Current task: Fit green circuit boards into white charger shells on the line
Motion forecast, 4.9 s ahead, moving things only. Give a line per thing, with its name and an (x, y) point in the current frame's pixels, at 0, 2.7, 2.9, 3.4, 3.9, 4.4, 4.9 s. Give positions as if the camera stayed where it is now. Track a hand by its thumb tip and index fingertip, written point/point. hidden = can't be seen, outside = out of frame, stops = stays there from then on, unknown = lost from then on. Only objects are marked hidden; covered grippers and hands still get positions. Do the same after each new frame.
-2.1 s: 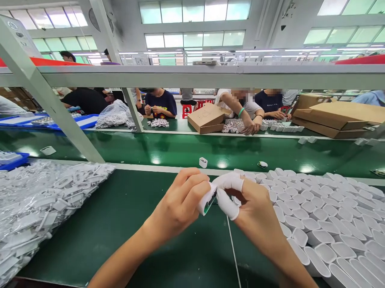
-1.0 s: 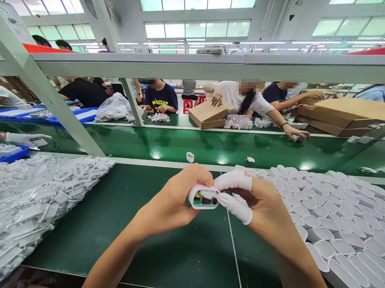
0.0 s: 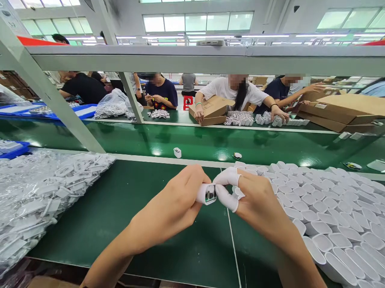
white charger shell: (208, 194) (160, 146) stops
white charger shell: hidden (182, 182) (182, 182) (208, 181) (216, 190) (215, 200) (215, 205)
green circuit board: (238, 155) (202, 151) (202, 145) (236, 180) (252, 202) (239, 215) (233, 219)
left hand: (192, 191)/(207, 194) (185, 192)/(183, 179) (187, 191)/(186, 172) (229, 187)/(220, 172) (226, 213)/(220, 160) (221, 225)/(213, 171) (221, 223)/(217, 172)
right hand: (221, 183)/(216, 193) (193, 149)/(195, 146) (197, 141)/(197, 140) (259, 196)/(246, 162) (275, 234)/(262, 189) (239, 260)/(234, 213) (217, 260)/(228, 215)

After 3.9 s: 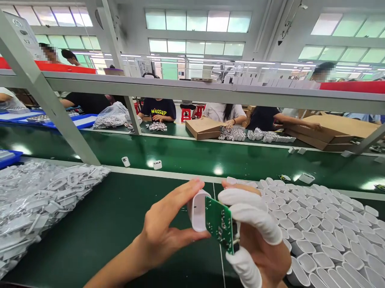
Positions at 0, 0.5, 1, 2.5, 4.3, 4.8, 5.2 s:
white charger shell: (199, 211) (197, 220) (195, 225) (185, 207) (190, 197) (195, 211) (194, 211)
green circuit board: (220, 224) (207, 235) (203, 238) (206, 198) (213, 208) (199, 227) (199, 224)
left hand: (208, 232)/(202, 185) (203, 244)/(196, 195) (201, 241)/(198, 197) (210, 234)/(202, 187) (205, 214)/(193, 184) (201, 220)/(202, 189) (202, 219)/(205, 188)
right hand: (235, 251)/(227, 214) (207, 273)/(207, 233) (193, 274)/(202, 234) (214, 210)/(214, 185) (214, 227)/(215, 197) (205, 257)/(202, 229) (196, 240)/(199, 221)

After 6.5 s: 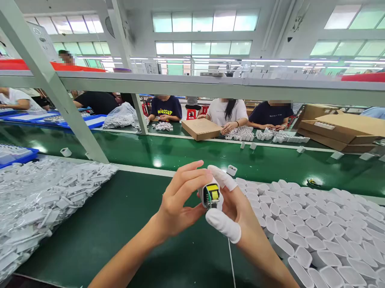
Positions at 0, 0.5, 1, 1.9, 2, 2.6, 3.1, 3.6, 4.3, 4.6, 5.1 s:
white charger shell: (209, 194) (205, 194) (200, 191) (191, 201) (194, 203) (199, 197) (183, 174) (73, 148) (177, 202) (187, 196) (193, 193)
green circuit board: (212, 196) (205, 195) (202, 192) (191, 201) (194, 205) (199, 199) (183, 173) (62, 146) (177, 205) (188, 199) (194, 196)
green circuit board: (230, 175) (230, 175) (230, 175) (230, 175) (230, 175) (230, 175) (230, 175) (165, 164) hidden hidden hidden
black tweezers: hidden hidden hidden hidden hidden hidden hidden hidden (224, 199) (244, 210) (223, 196)
left hand: (216, 200)/(215, 179) (214, 197)/(208, 175) (207, 196)/(207, 175) (206, 197)/(185, 197) (199, 194)/(182, 204) (204, 193)/(191, 192) (192, 174)/(181, 165) (99, 147)/(75, 131) (190, 196)/(192, 182) (189, 189)/(198, 174) (190, 183)/(199, 173)
right hand: (206, 210)/(208, 166) (210, 204)/(203, 172) (202, 202)/(200, 178) (201, 216)/(204, 195) (198, 211)/(197, 195) (202, 204)/(192, 192) (200, 169)/(195, 157) (163, 169)/(166, 165) (213, 194)/(212, 194) (246, 212)/(240, 202) (232, 201)/(227, 191)

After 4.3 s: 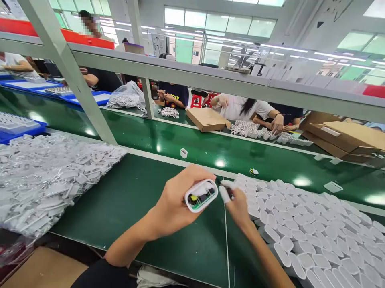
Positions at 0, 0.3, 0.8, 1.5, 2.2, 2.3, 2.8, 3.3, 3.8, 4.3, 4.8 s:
white charger shell: (201, 195) (212, 185) (214, 184) (215, 183) (211, 191) (212, 191) (212, 188) (210, 173) (220, 185) (234, 177) (242, 172)
green circuit board: hidden (231, 170) (231, 173) (231, 171) (226, 179) (227, 180) (227, 177) (221, 164) (232, 173) (246, 171) (246, 171)
black tweezers: (229, 191) (255, 211) (230, 199) (233, 199) (224, 204) (222, 204) (225, 204) (204, 204) hidden hidden hidden
left hand: (211, 191)/(216, 181) (207, 183)/(219, 173) (205, 177)/(217, 170) (210, 187)/(221, 178) (214, 202)/(218, 196) (215, 202)/(218, 197) (214, 199)/(218, 194) (208, 185)/(212, 179) (212, 199)/(226, 183) (211, 196)/(226, 171) (213, 192)/(225, 166)
right hand: (219, 186)/(217, 185) (256, 208)/(254, 200) (243, 197)/(240, 189) (245, 197)/(241, 188) (239, 204)/(233, 194) (238, 204)/(232, 195) (242, 204)/(232, 195) (210, 200)/(202, 199) (222, 198)/(220, 190) (223, 191)/(219, 183) (222, 187)/(220, 179)

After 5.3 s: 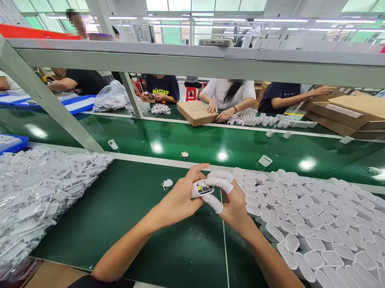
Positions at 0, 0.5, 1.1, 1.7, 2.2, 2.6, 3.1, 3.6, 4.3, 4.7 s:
white charger shell: (203, 188) (200, 190) (190, 184) (234, 162) (220, 160) (206, 157) stops
white charger shell: hidden hidden hidden hidden (215, 168) (135, 145) (60, 168) (219, 228) (216, 219) (216, 219)
green circuit board: (205, 189) (205, 189) (207, 176) (207, 167) (206, 161) (206, 155) stops
green circuit board: (184, 154) (184, 154) (184, 154) (184, 154) (184, 154) (194, 166) (209, 184) (228, 206) (233, 242) (221, 234)
left hand: (200, 196)/(210, 166) (203, 196)/(211, 165) (197, 190)/(201, 161) (166, 159)/(166, 167) (196, 181)/(195, 171) (138, 147)/(141, 143) (74, 178)/(63, 140) (245, 251)/(231, 209) (217, 229)/(223, 199) (219, 231)/(223, 199)
right hand: (204, 191)/(203, 183) (206, 191)/(209, 180) (206, 176)/(200, 165) (223, 163)/(226, 159) (208, 165)/(210, 161) (152, 151)/(153, 145) (146, 150)/(150, 147) (242, 239)/(248, 205) (247, 280)/(246, 241) (227, 258)/(228, 232)

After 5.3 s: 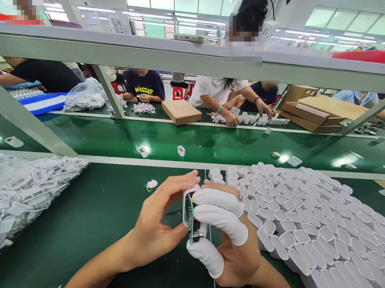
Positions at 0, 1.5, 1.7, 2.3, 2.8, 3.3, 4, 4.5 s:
white charger shell: (191, 208) (183, 192) (182, 195) (181, 196) (178, 200) stops
green circuit board: (193, 219) (187, 193) (187, 196) (186, 197) (184, 202) (185, 200) (181, 199) (181, 201)
left hand: (194, 215)/(197, 186) (184, 192)/(173, 183) (186, 193)/(171, 188) unknown
right hand: (192, 234)/(193, 215) (184, 199)/(178, 183) (184, 203)/(181, 184) (182, 203)/(181, 188) (183, 214)/(188, 187) (187, 209)/(185, 192) (184, 206)/(175, 196) (193, 205)/(186, 200)

